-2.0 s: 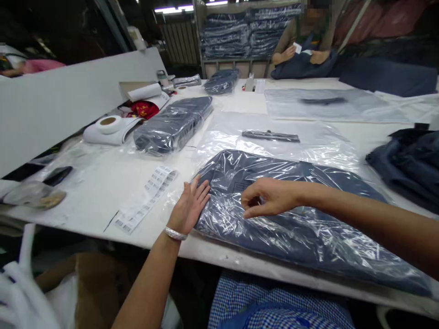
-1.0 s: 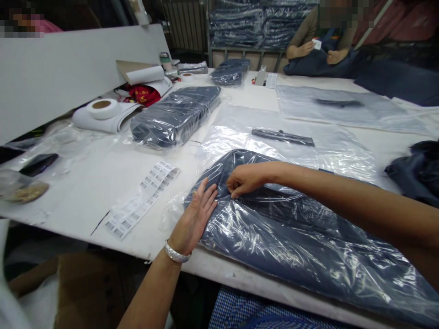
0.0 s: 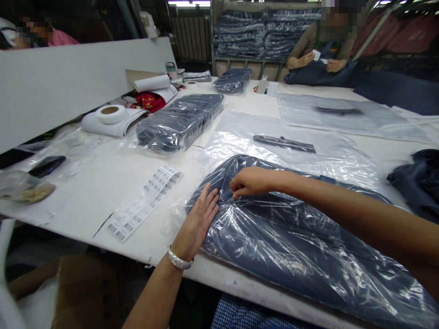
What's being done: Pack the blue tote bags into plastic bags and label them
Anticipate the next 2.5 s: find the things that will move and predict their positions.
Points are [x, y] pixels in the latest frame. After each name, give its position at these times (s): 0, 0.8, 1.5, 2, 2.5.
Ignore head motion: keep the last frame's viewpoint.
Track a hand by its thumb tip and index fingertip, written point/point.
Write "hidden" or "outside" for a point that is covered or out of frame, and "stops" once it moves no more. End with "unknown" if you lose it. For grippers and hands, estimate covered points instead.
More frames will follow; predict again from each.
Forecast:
blue tote bag in clear plastic bag: [305, 234] [309, 236] [307, 232] [308, 234] [345, 247]
right hand: [236, 197]/[237, 196] [246, 209]/[251, 213] [238, 195]/[237, 196] [241, 183]/[234, 177] [307, 318]/[278, 302]

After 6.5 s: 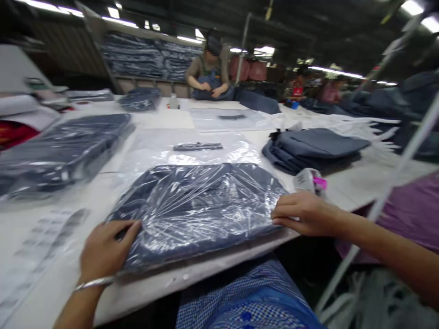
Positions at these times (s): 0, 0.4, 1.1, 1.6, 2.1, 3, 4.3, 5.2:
blue tote bag in clear plastic bag: [202, 210] [216, 207] [210, 210] [226, 201] [232, 202] [262, 98] [224, 211] [209, 211]
left hand: [141, 224]/[139, 225] [141, 223]/[142, 226] [142, 222]/[143, 225] [119, 213]/[125, 210] [181, 224]/[181, 207] [200, 174]/[187, 160] [203, 252]/[201, 228] [66, 264]/[69, 248]
right hand: [278, 221]/[275, 222] [159, 232]/[170, 226] [152, 220]/[159, 206] [210, 270]/[211, 279] [240, 239]/[231, 241] [267, 164]/[258, 127] [241, 191]/[234, 177] unknown

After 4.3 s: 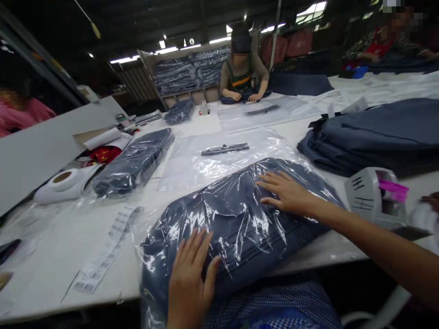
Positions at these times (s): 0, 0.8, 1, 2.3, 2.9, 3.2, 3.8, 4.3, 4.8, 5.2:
blue tote bag in clear plastic bag: [237, 224] [219, 223] [216, 223] stops
strip of barcode labels: [108, 247] [108, 247] [108, 247] [121, 241] [122, 243] [122, 243] [113, 249] stops
small white barcode sticker: hidden hidden hidden hidden hidden hidden [60, 268] [151, 234] [229, 240] [246, 211]
left hand: [216, 262]/[214, 238] [126, 249]/[128, 237] [107, 240]/[105, 232] [120, 249]/[105, 232] [115, 249]/[105, 232] [113, 251]/[104, 232] [63, 260]/[52, 258] [148, 244]/[136, 229] [222, 246]/[214, 221] [224, 218]/[219, 201]

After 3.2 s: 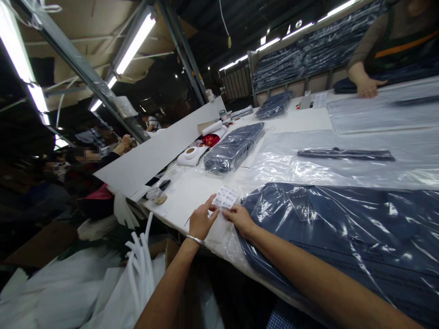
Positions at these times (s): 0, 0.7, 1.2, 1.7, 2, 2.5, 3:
small white barcode sticker: hidden [192, 206] [264, 216] [376, 283] [412, 257] [373, 232] [370, 234]
left hand: [217, 211]/[214, 194] [195, 202]/[188, 197] [257, 223]/[258, 206] [357, 281]/[352, 244] [364, 247]/[352, 218] [352, 224]/[361, 205] [358, 230]/[374, 214]
right hand: [221, 212]/[221, 210] [222, 209]/[221, 207] [269, 222]/[263, 219] [381, 289]/[369, 287] [436, 267]/[424, 248] [386, 231]/[383, 224] [381, 234]/[375, 224]

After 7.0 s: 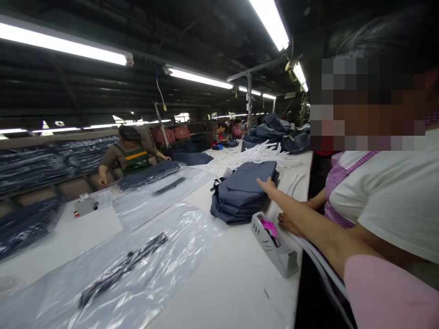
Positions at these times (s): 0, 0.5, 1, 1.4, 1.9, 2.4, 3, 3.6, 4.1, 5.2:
blue tote bag with hang tags: [247, 180] [240, 185] [232, 192] [208, 235] outside outside outside outside outside outside

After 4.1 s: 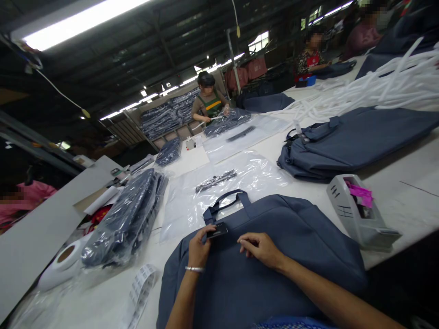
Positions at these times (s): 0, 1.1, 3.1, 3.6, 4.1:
blue tote bag with hang tags: [261, 258] [253, 268] [257, 210] [221, 250] [239, 262]
left hand: [209, 238]/[215, 230] [210, 265]/[218, 254] [218, 236]/[218, 219] [254, 233]/[247, 218] unknown
right hand: [241, 241]/[238, 244] [225, 204]/[219, 196] [262, 257]/[255, 228] [202, 300]/[174, 287] outside/[217, 324]

